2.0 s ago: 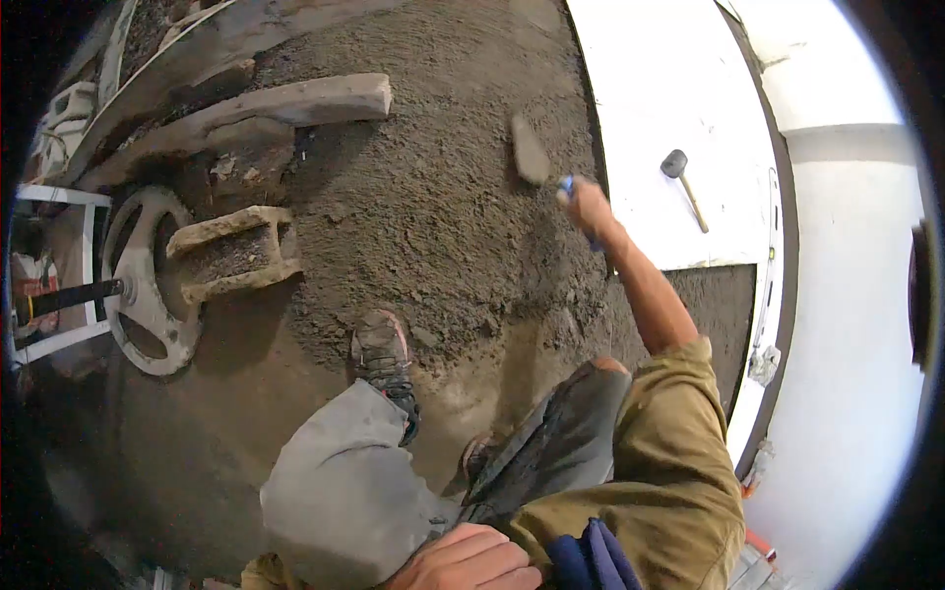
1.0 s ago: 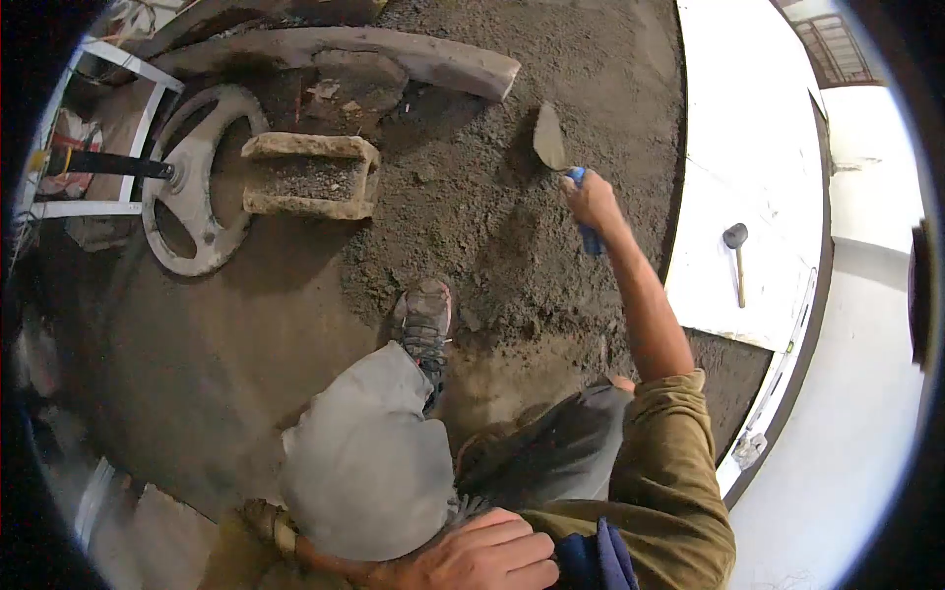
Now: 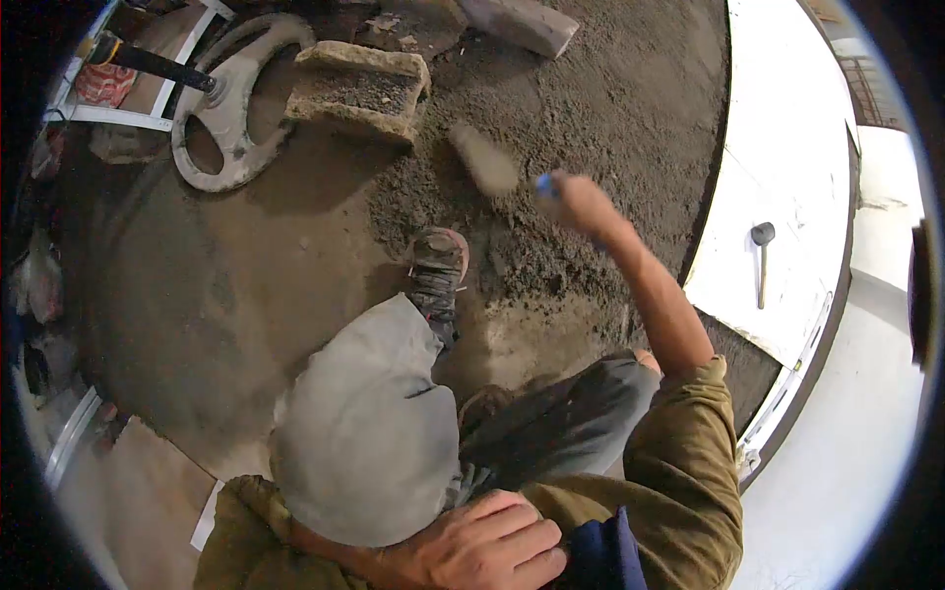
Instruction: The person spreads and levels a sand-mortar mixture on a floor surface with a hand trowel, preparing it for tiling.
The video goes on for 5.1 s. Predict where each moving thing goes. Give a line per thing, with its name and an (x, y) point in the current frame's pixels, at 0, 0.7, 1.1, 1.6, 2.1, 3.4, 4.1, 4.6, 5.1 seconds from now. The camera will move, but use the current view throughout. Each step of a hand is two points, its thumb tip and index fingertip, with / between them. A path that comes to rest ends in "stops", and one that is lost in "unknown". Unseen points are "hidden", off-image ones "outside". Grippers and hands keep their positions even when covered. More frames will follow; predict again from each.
hand trowel with blue handle: (529, 183) (533, 219) (525, 256) (557, 262) (562, 175) (613, 324) (570, 249) (760, 265) (726, 73)
left hand: (541, 578)/(541, 563) (562, 554)/(573, 540) (594, 547)/(621, 526) (604, 555)/(636, 539) (609, 552)/(645, 541) (589, 561)/(635, 548) (660, 502)/(639, 491) (609, 424)/(584, 429) (820, 216)/(812, 217)
right hand: (546, 192)/(557, 184) (556, 233)/(561, 221) (528, 274)/(544, 272) (542, 281)/(559, 285) (551, 189)/(566, 199) (605, 310)/(599, 316) (565, 260)/(575, 269) (760, 267)/(760, 283) (732, 79)/(735, 89)

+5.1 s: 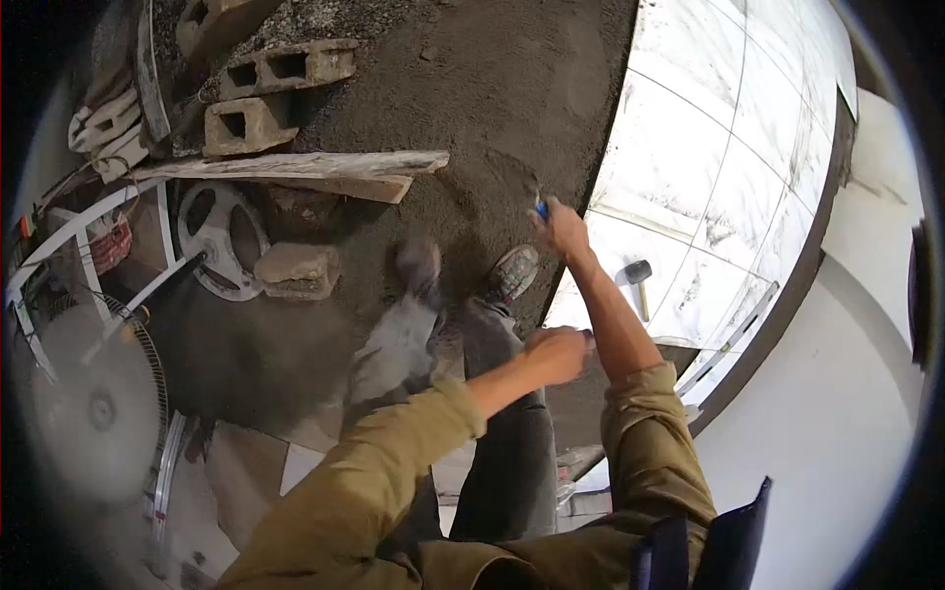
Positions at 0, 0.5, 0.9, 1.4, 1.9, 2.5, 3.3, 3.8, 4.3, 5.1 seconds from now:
hand trowel with blue handle: (537, 198) (481, 135) (496, 80) (498, 58) (487, 38) (498, 59) (553, 68) (559, 138) (514, 45) (541, 82)
left hand: (563, 363)/(562, 357) (604, 271)/(597, 267) (627, 233)/(622, 232) (636, 227)/(631, 227) (630, 232)/(624, 231) (634, 220)/(630, 220) (670, 350)/(672, 340) (594, 331)/(637, 343) (530, 381)/(566, 361) (578, 333)/(587, 323)
right hand: (533, 215)/(549, 210) (502, 140)/(499, 131) (503, 74)/(503, 65) (503, 59)/(506, 57) (495, 61)/(498, 52) (512, 57)/(522, 57) (559, 74)/(571, 86) (541, 137)/(535, 142) (506, 50)/(513, 62) (534, 71)/(529, 79)

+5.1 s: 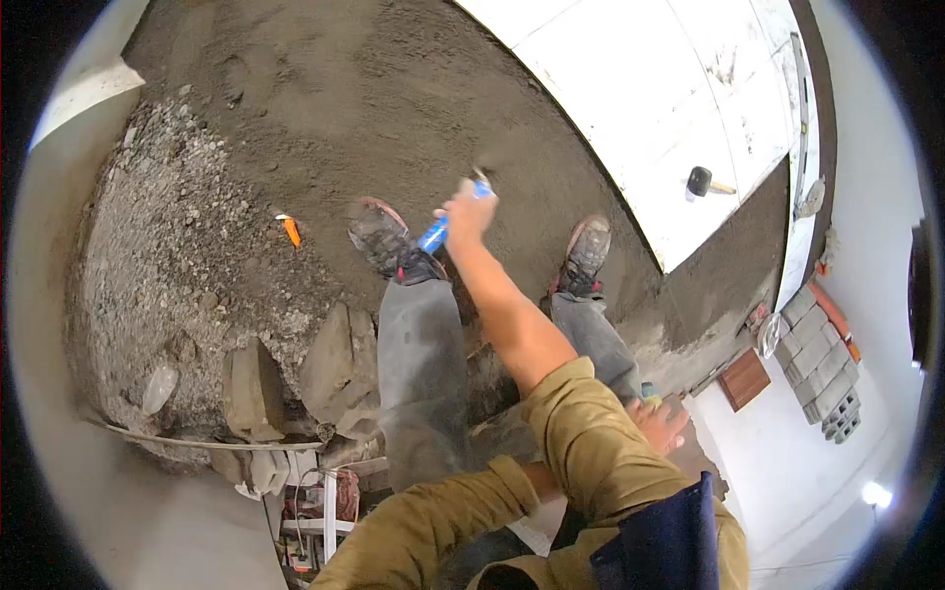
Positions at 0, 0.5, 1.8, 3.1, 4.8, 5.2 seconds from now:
hand trowel with blue handle: (478, 177) (415, 171) (374, 63) (204, 333) (326, 298) (315, 202)
left hand: (677, 441)/(683, 412) (681, 455)/(688, 427) (608, 466)/(613, 445) (528, 410)/(524, 393) unknown
right hand: (463, 181)/(467, 185) (410, 182)/(420, 182) (364, 70)/(365, 73) (203, 337)/(218, 316) (371, 343)/(390, 323) (362, 251)/(353, 225)

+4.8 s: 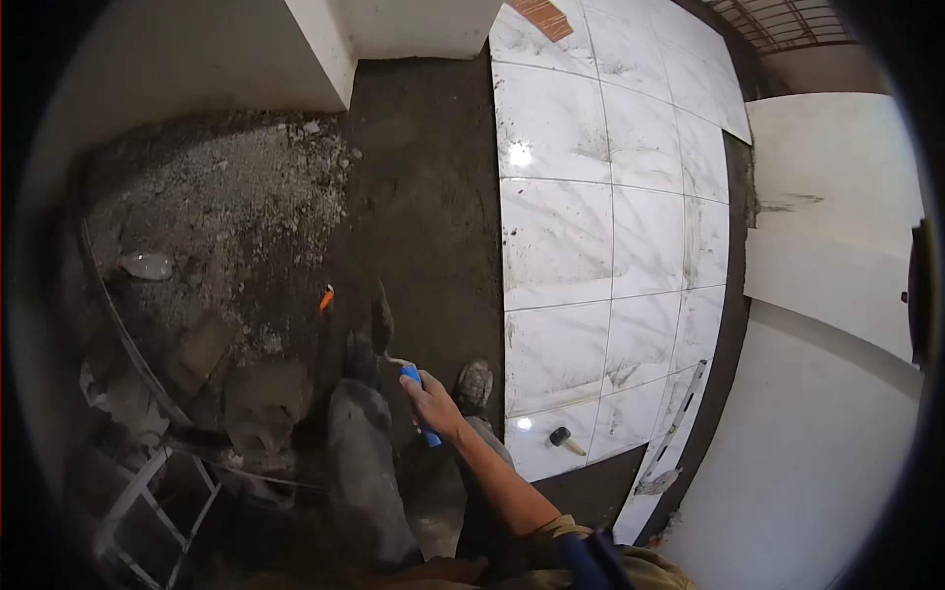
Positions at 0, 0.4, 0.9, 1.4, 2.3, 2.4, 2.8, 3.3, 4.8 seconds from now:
hand trowel with blue handle: (396, 360) (436, 334) (376, 280) (218, 361) (254, 294) (297, 293) (263, 320) (230, 369) (249, 346)
right hand: (404, 388)/(410, 388) (441, 360)/(440, 350) (385, 294)/(392, 287) (231, 360)/(227, 342) (280, 307)/(277, 292) (314, 301)/(313, 291) (284, 338)/(281, 326) (242, 372)/(247, 367) (277, 357)/(269, 343)

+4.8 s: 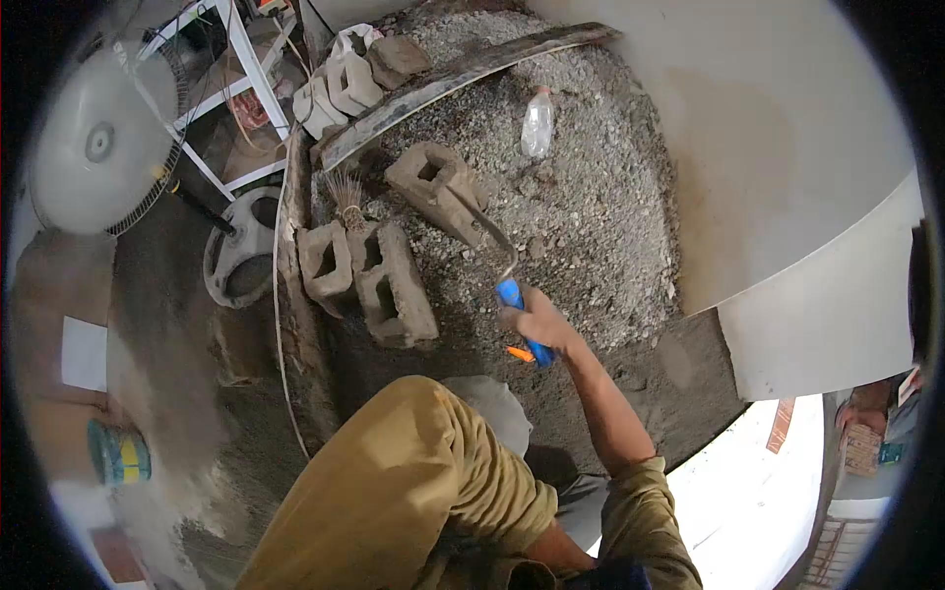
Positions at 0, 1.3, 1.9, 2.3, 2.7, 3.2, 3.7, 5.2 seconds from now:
hand trowel with blue handle: (508, 271) (614, 324) (629, 414) (630, 405) (628, 407) (634, 405) (635, 411) (594, 415)
right hand: (504, 314)/(510, 299) (609, 346)/(611, 334) (615, 427)/(621, 419) (620, 417)/(620, 416) (618, 423)/(621, 421) (624, 418)/(623, 417) (624, 420)/(628, 418) (595, 423)/(595, 424)

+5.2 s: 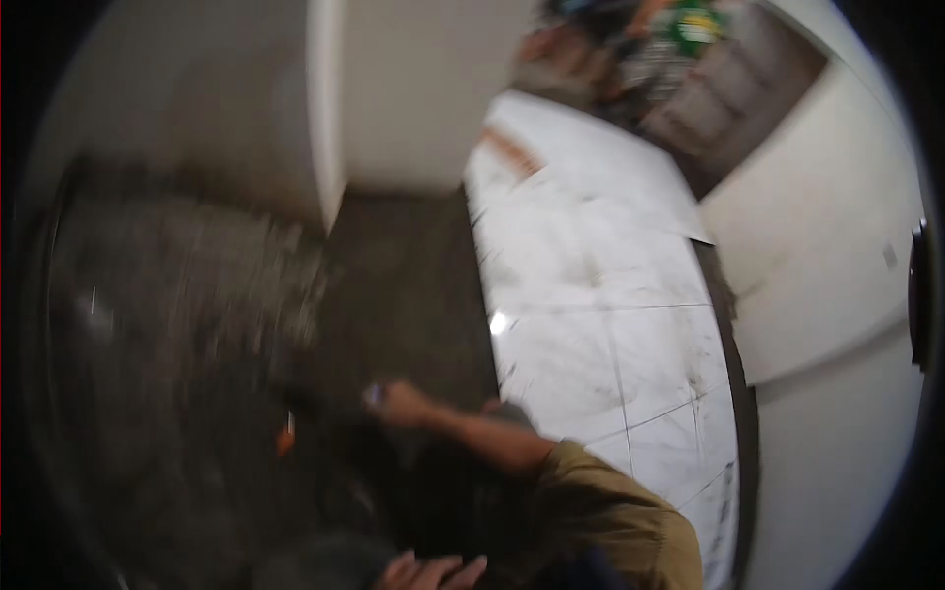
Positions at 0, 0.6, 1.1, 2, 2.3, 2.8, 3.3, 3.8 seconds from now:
hand trowel with blue handle: (363, 395) (378, 407) (362, 348) (351, 505) (362, 390) (376, 347) (387, 424) (366, 395)
left hand: (462, 543)/(494, 511) (471, 583)/(471, 550) (475, 582)/(481, 554) (493, 575)/(495, 531) (453, 562)/(444, 524) (463, 574)/(451, 541) outside/(436, 568) outside/(453, 575)
right hand: (371, 398)/(376, 394) (382, 413)/(378, 400) (368, 354)/(367, 342) (364, 516)/(358, 505) (367, 410)/(372, 399) (388, 367)/(394, 355) (395, 443)/(398, 429) (375, 409)/(384, 399)

